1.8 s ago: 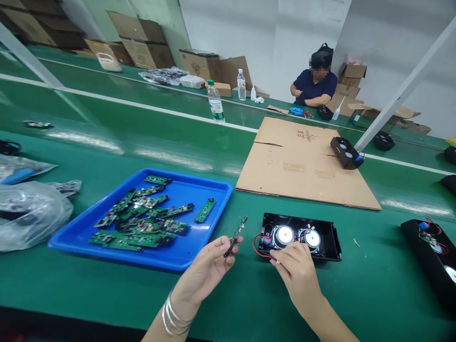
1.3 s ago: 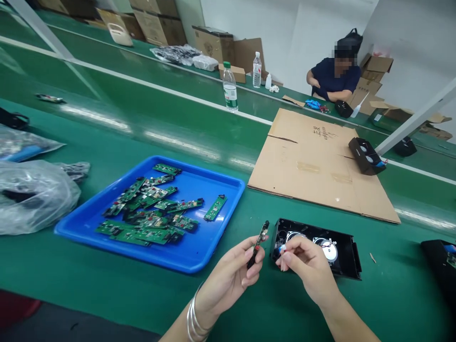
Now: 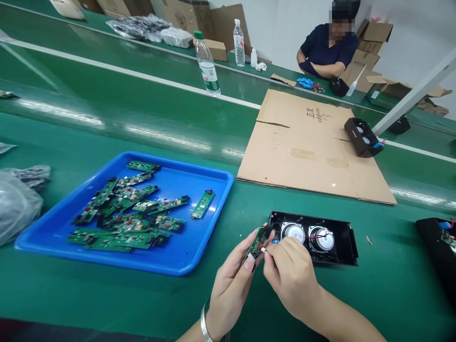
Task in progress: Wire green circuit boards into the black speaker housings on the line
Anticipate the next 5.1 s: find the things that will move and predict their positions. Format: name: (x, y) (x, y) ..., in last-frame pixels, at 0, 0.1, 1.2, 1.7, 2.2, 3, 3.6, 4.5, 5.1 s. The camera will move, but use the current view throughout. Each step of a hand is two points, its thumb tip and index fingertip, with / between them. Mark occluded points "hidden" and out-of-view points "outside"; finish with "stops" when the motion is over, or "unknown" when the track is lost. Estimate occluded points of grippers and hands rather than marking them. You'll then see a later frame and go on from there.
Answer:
green circuit board: (258, 244) (260, 245) hidden (293, 257) (298, 242) (300, 243) (302, 249) (303, 251) (301, 241)
right hand: (269, 251)/(264, 265) (271, 252)/(265, 264) (325, 232)/(319, 229) (329, 249)/(319, 250) (335, 236)/(330, 234) (317, 242)/(312, 247) (316, 242)/(311, 250) (315, 243)/(307, 238) (326, 241)/(322, 239)

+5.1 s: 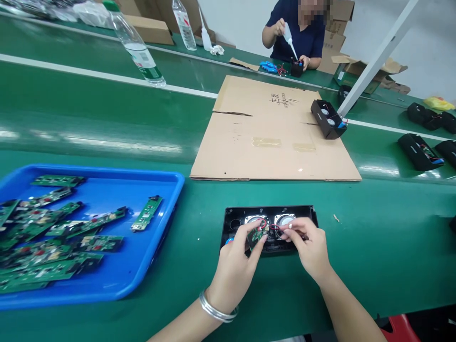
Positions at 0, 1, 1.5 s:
green circuit board: (259, 233) (262, 242) (262, 247)
left hand: (263, 237)/(262, 225) (266, 243)/(272, 230) (264, 243)/(275, 236)
right hand: (286, 229)/(282, 227) (275, 236)/(270, 243) (273, 238)/(273, 235)

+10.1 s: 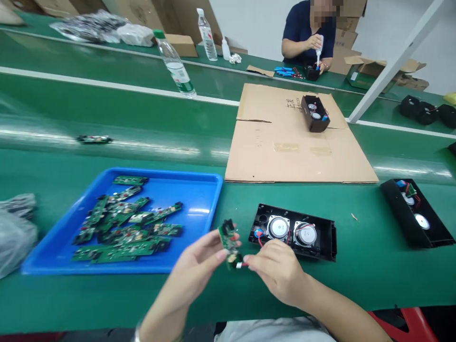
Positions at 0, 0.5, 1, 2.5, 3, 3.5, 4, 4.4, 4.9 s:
green circuit board: (231, 243) (249, 252) (250, 255) (263, 242) (276, 236) (278, 240) (278, 242) (269, 233) (272, 232)
left hand: (229, 248)/(231, 231) (242, 266)/(251, 241) (243, 265)/(257, 256) (276, 246)/(273, 233) (282, 243)/(284, 232) (280, 243)/(290, 235) (281, 246)/(286, 237) (280, 238)/(274, 232) (281, 237)/(277, 228)
right hand: (252, 265)/(242, 266) (253, 253)/(251, 259) (251, 253)/(249, 262) (290, 240)/(284, 246) (290, 240)/(285, 245) (287, 239)/(286, 237) (292, 240)/(289, 231) (309, 227)/(302, 230) (293, 236)/(290, 238)

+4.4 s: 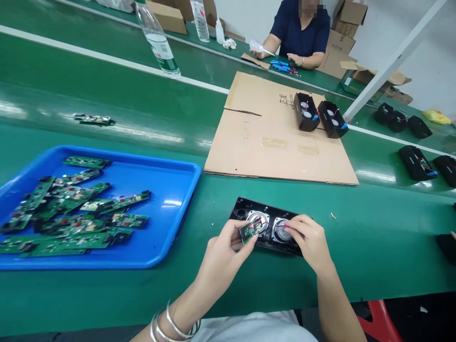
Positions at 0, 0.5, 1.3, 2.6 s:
green circuit board: (250, 230) (254, 229) (259, 234) (257, 233)
left hand: (256, 236)/(252, 228) (257, 234)/(255, 225) (261, 240)/(265, 233) (260, 242)/(256, 238)
right hand: (288, 225)/(281, 228) (271, 234)/(268, 236) (274, 230)/(271, 239) (278, 252)/(279, 213)

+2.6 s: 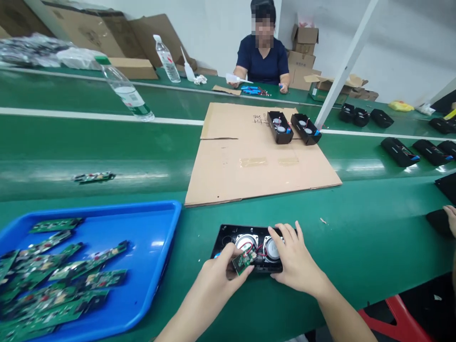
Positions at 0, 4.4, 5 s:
green circuit board: (244, 260) (369, 216) (369, 216)
green circuit board: hidden (196, 266) (180, 260)
black speaker housing: (251, 250) (368, 223) (368, 223)
black speaker housing: (279, 127) (261, 241) (262, 245)
left hand: (248, 269)/(243, 266) (195, 278)/(187, 271) (175, 264)/(175, 245)
right hand: (273, 273)/(266, 232) (252, 271)/(256, 261) (207, 254)/(205, 254)

